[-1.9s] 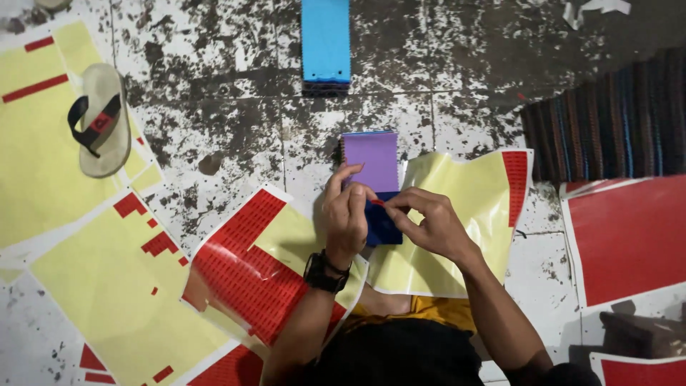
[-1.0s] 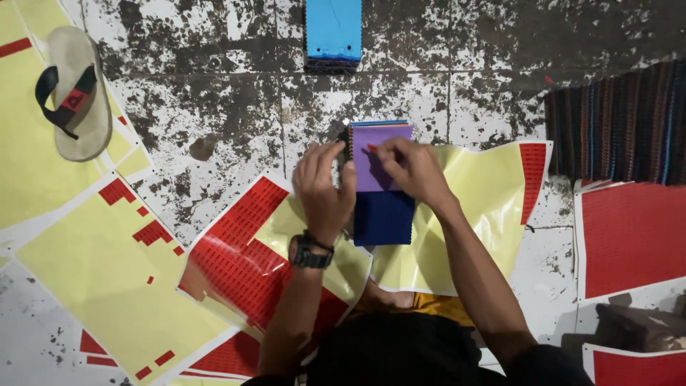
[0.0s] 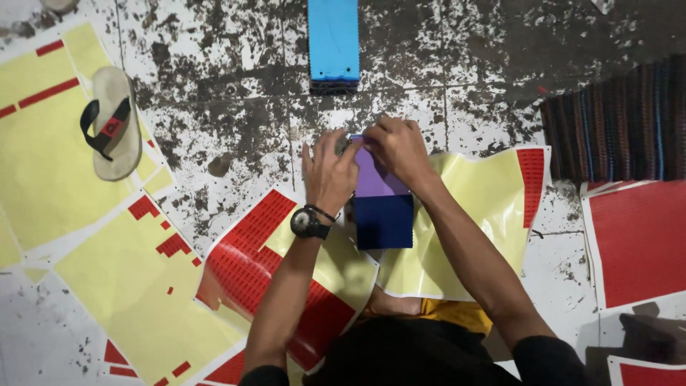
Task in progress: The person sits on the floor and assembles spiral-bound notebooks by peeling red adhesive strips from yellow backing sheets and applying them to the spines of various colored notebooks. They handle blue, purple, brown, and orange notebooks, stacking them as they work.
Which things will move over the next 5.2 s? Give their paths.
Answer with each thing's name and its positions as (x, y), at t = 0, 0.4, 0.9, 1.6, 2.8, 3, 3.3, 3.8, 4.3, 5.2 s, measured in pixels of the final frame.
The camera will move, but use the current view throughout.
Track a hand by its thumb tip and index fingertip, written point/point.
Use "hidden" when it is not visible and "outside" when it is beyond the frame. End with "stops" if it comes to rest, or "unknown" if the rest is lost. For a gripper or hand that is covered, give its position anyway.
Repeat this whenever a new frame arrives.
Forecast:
left hand: (347, 158)/(357, 143) (340, 160)/(342, 133) (346, 160)/(355, 135) (346, 153)/(357, 147) (342, 160)/(351, 139) (343, 158)/(352, 140) (336, 158)/(344, 145) (343, 157)/(355, 148) (327, 160)/(340, 140) (348, 165)/(353, 143)
right hand: (370, 146)/(366, 136) (370, 164)/(369, 165) (366, 157)/(364, 152) (367, 151)/(366, 150) (364, 159)/(362, 156) (366, 156)/(364, 153) (363, 149)/(362, 149) (361, 149)/(363, 149) (369, 143)/(370, 145) (364, 170)/(363, 167)

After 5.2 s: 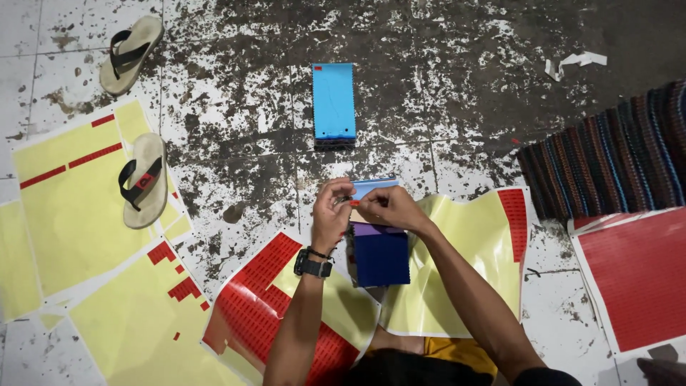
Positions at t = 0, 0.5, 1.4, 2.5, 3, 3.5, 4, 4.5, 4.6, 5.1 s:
left hand: (347, 206)/(351, 187) (335, 198)/(345, 187) (332, 206)/(343, 190) (352, 180)/(357, 177) (336, 197)/(344, 192) (348, 199)/(355, 193) (332, 197)/(342, 191) (349, 179)/(358, 177) (350, 179)/(358, 176) (355, 181)/(355, 175)
right hand: (362, 210)/(361, 208) (362, 197)/(362, 197) (365, 192)/(364, 191) (357, 214)/(356, 215) (361, 194)/(361, 195) (360, 194)/(363, 196) (372, 193)/(373, 194) (354, 219)/(351, 216) (353, 219)/(351, 216) (359, 218)/(357, 220)

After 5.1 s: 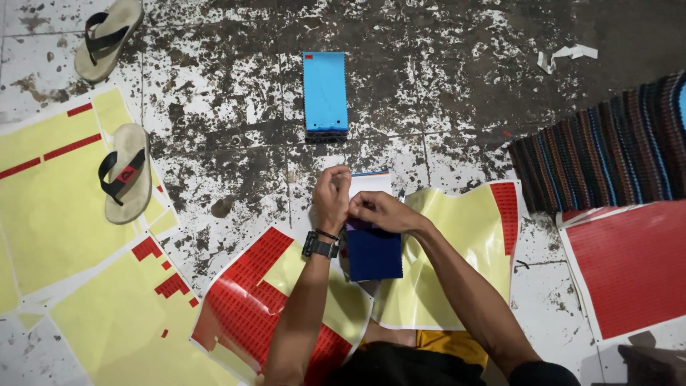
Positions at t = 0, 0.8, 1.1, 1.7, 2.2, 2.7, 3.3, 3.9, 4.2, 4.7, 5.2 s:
left hand: (348, 174)/(348, 168) (328, 193)/(335, 190) (332, 196)/(338, 195) (336, 196)/(347, 189) (334, 194)/(346, 187) (328, 197)/(335, 189) (338, 164)/(351, 163) (329, 162)/(335, 156) (333, 159)/(338, 153) (337, 165)/(337, 158) (329, 169)/(324, 163)
right hand: (352, 212)/(350, 214) (355, 187)/(355, 190) (360, 186)/(355, 191) (360, 188)/(355, 191) (354, 193)/(359, 189) (357, 181)/(359, 184) (351, 213)/(348, 208) (346, 214)/(344, 208) (344, 215)/(342, 208) (349, 209)/(350, 208) (346, 207)/(343, 203)

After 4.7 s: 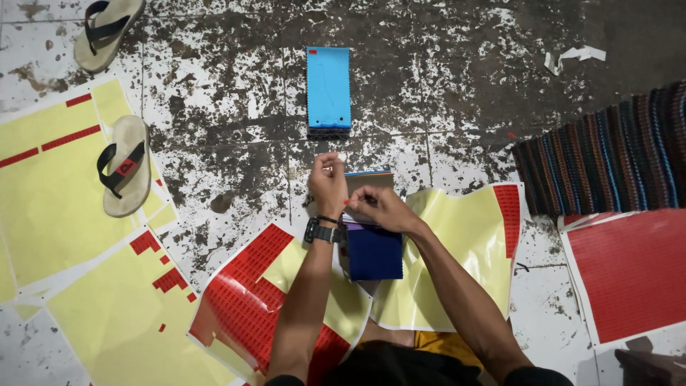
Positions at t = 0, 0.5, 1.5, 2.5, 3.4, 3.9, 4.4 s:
left hand: (339, 163)/(339, 156) (330, 166)/(326, 160) (347, 186)/(350, 176) (348, 186)/(359, 188) (341, 184)/(357, 182) (349, 191)/(356, 185) (425, 238)/(434, 227)
right hand: (350, 208)/(351, 206) (347, 206)/(344, 201) (357, 187)/(356, 188) (365, 224)/(368, 219) (375, 210)/(365, 185) (379, 281)/(377, 274) (502, 281)/(508, 266)

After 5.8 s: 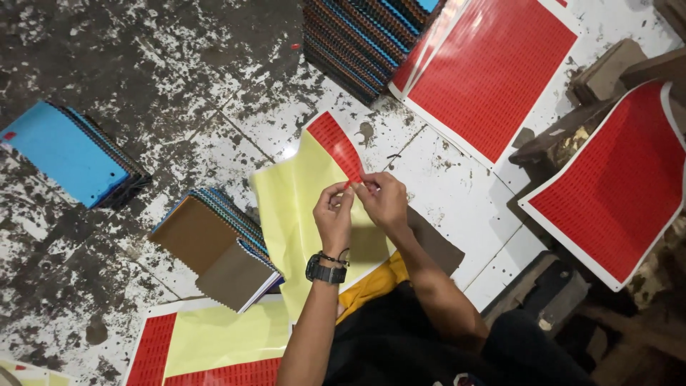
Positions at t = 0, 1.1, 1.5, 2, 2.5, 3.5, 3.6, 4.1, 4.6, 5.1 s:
left hand: (350, 191)/(346, 183) (352, 192)/(322, 169) (344, 196)/(314, 172) (347, 191)/(315, 165) (346, 194)/(316, 173) (311, 192)/(293, 180) (313, 191)/(294, 179) (312, 191)/(298, 179) (309, 192)/(296, 181) (307, 196)/(297, 184)
right hand: (356, 186)/(363, 179) (358, 192)/(359, 183) (349, 179)/(357, 169) (354, 191)/(351, 180) (345, 176)/(354, 167) (334, 218)/(341, 221) (326, 221)/(340, 213) (343, 172)/(349, 167) (337, 221)/(345, 217) (337, 170)/(347, 160)

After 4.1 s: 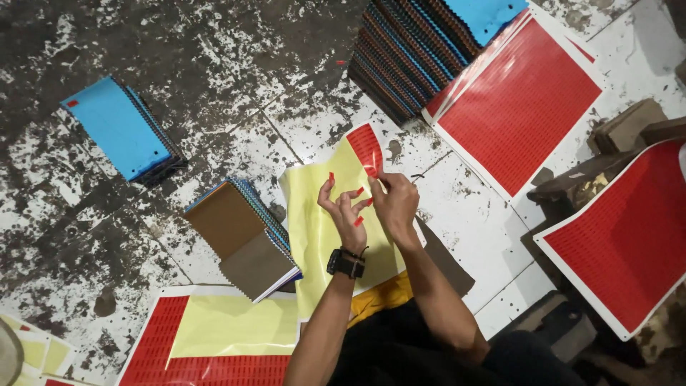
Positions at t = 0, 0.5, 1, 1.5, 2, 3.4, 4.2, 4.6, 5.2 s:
left hand: (343, 193)/(329, 181) (339, 193)/(328, 182) (338, 196)/(328, 185) (333, 194)/(325, 183) (301, 201)/(314, 190) (193, 243)/(192, 230) (178, 253)/(160, 233) (189, 245)/(174, 221) (181, 242)/(181, 223)
right hand: (371, 180)/(377, 177) (363, 224)/(371, 221) (366, 178)/(376, 170) (371, 178)/(379, 178) (355, 218)/(362, 203) (211, 217)/(209, 214) (196, 217)/(200, 220) (199, 230)/(197, 224) (208, 215)/(214, 211)

